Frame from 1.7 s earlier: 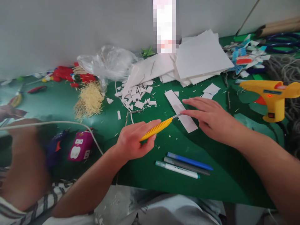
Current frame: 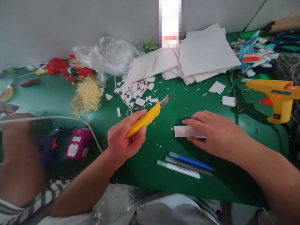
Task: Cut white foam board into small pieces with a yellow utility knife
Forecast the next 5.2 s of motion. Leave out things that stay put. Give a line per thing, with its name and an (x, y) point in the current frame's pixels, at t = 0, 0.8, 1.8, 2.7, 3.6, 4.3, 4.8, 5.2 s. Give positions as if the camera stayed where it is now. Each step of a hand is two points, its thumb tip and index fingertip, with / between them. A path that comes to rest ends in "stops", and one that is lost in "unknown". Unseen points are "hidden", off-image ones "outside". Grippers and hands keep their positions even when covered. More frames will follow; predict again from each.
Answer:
yellow utility knife: (146, 120) (150, 125) (149, 127) (140, 125) (146, 123) (155, 127) stops
long white foam strip: (202, 132) (203, 135) (203, 135) (203, 135) (200, 134) (186, 121) (191, 126) (186, 124)
squarish white foam scrap: (217, 88) (208, 87) (158, 83) stops
left hand: (142, 125)/(147, 113) (145, 130)/(152, 119) (145, 131)/(151, 122) (134, 132)/(138, 122) (142, 130)/(147, 118) (152, 132)/(159, 119) stops
right hand: (189, 133)/(182, 125) (191, 106)/(205, 90) (241, 162)/(240, 165) (172, 101)/(167, 99) (199, 139)/(190, 126) (180, 123)/(176, 117) (206, 104)/(195, 99) (182, 127)/(176, 120)

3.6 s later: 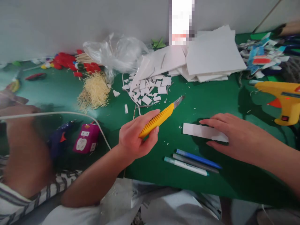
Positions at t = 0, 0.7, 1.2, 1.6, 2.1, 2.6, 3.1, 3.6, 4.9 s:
yellow utility knife: (158, 119) (165, 123) (166, 121) (166, 121) (170, 121) (174, 116) (178, 116) (176, 115) (175, 120)
long white foam strip: (209, 133) (194, 119) (200, 124) (195, 122) (191, 119) (190, 117) stops
left hand: (155, 126)/(160, 114) (163, 128)/(170, 116) (162, 126)/(169, 115) (163, 127)/(169, 117) (166, 129)/(171, 117) (167, 130)/(174, 117) (168, 131)/(175, 119) (168, 130)/(175, 117) (163, 137)/(171, 123)
right hand: (206, 137)/(198, 124) (188, 121)/(183, 115) (216, 103)/(205, 98) (191, 125)/(185, 118) (191, 123)/(183, 118) (192, 122)/(182, 119) (191, 122)/(182, 118) (192, 122)/(182, 119) (192, 120)/(184, 117)

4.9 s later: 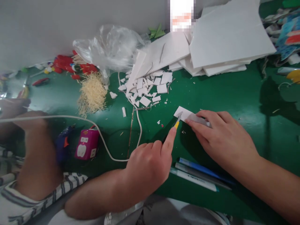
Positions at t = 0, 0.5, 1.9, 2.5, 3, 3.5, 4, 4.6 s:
yellow utility knife: (176, 126) (173, 132) (170, 156) stops
long white foam strip: (196, 120) (196, 120) (195, 120) (191, 125) (192, 126) (193, 128) (193, 127) (202, 118)
left hand: (163, 146)/(172, 129) (163, 155)/(170, 137) (168, 123)/(165, 125) (175, 121)/(171, 125) (176, 126)/(175, 115) (174, 139)/(182, 121) (180, 134)/(182, 123) (163, 121)/(164, 110)
right hand: (198, 125)/(188, 121) (198, 125)/(189, 122) (203, 125)/(190, 119) (199, 129)/(186, 118) (197, 129)/(187, 118) (200, 130)/(189, 118) (200, 129)/(190, 119) (204, 122)/(198, 112)

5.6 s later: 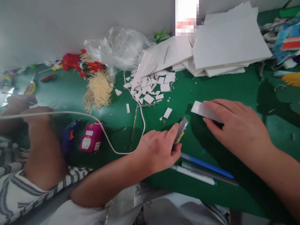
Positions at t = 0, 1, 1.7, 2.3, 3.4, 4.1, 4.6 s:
yellow utility knife: (180, 133) (182, 114) (186, 115) (186, 113) (179, 124) (181, 135) (182, 143)
long white foam strip: (208, 112) (193, 116) (192, 116) (192, 116) (192, 116) (203, 108) (195, 121)
left hand: (173, 141)/(176, 125) (174, 133)/(181, 117) (174, 134)/(181, 118) (173, 134)/(180, 115) (166, 146)/(175, 129) (173, 148)/(173, 133) (183, 114)/(177, 120)
right hand: (206, 113)/(203, 104) (197, 119)/(191, 114) (196, 120)/(190, 116) (195, 121)/(190, 115) (195, 120)/(191, 115) (206, 115)/(207, 97) (199, 126)/(192, 113)

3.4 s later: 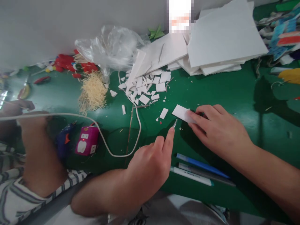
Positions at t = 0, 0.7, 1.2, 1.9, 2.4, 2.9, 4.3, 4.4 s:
yellow utility knife: (174, 125) (178, 136) (177, 146) (177, 146) (177, 146) (177, 146) (173, 139) (174, 138)
long white foam strip: (188, 116) (198, 109) (190, 122) (190, 124) (189, 123) (200, 113) (208, 113) (208, 113)
left hand: (162, 148)/(171, 131) (170, 149)/(169, 134) (178, 115)/(172, 121) (178, 136)/(185, 109) (173, 127)/(181, 116) (163, 117)/(164, 104) (173, 143)/(170, 136) (171, 144)/(168, 137)
right hand: (191, 121)/(188, 115) (202, 115)/(203, 97) (195, 127)/(186, 114) (197, 128)/(182, 116) (199, 128)/(184, 117) (203, 118)/(196, 104) (205, 115)/(207, 103) (206, 116)/(207, 108)

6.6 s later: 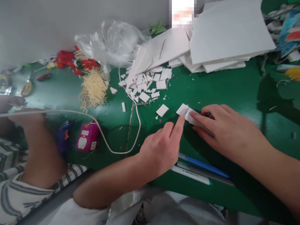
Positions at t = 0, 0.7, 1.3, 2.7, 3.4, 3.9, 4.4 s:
yellow utility knife: (185, 113) (184, 113) (186, 113) (178, 125) (170, 150) stops
long white foam strip: (193, 116) (193, 116) (192, 116) (193, 117) (188, 122) (188, 125) (188, 124)
left hand: (174, 134)/(182, 117) (172, 133)/(180, 116) (172, 134)/(182, 117) (160, 148)/(174, 131) (174, 121)/(169, 124) (181, 122)/(176, 132) (180, 134)/(184, 112)
right hand: (198, 123)/(192, 118) (197, 123)/(192, 116) (195, 121)/(191, 116) (196, 120)/(192, 111) (197, 127)/(182, 117) (197, 127)/(181, 118) (197, 127)/(183, 116)

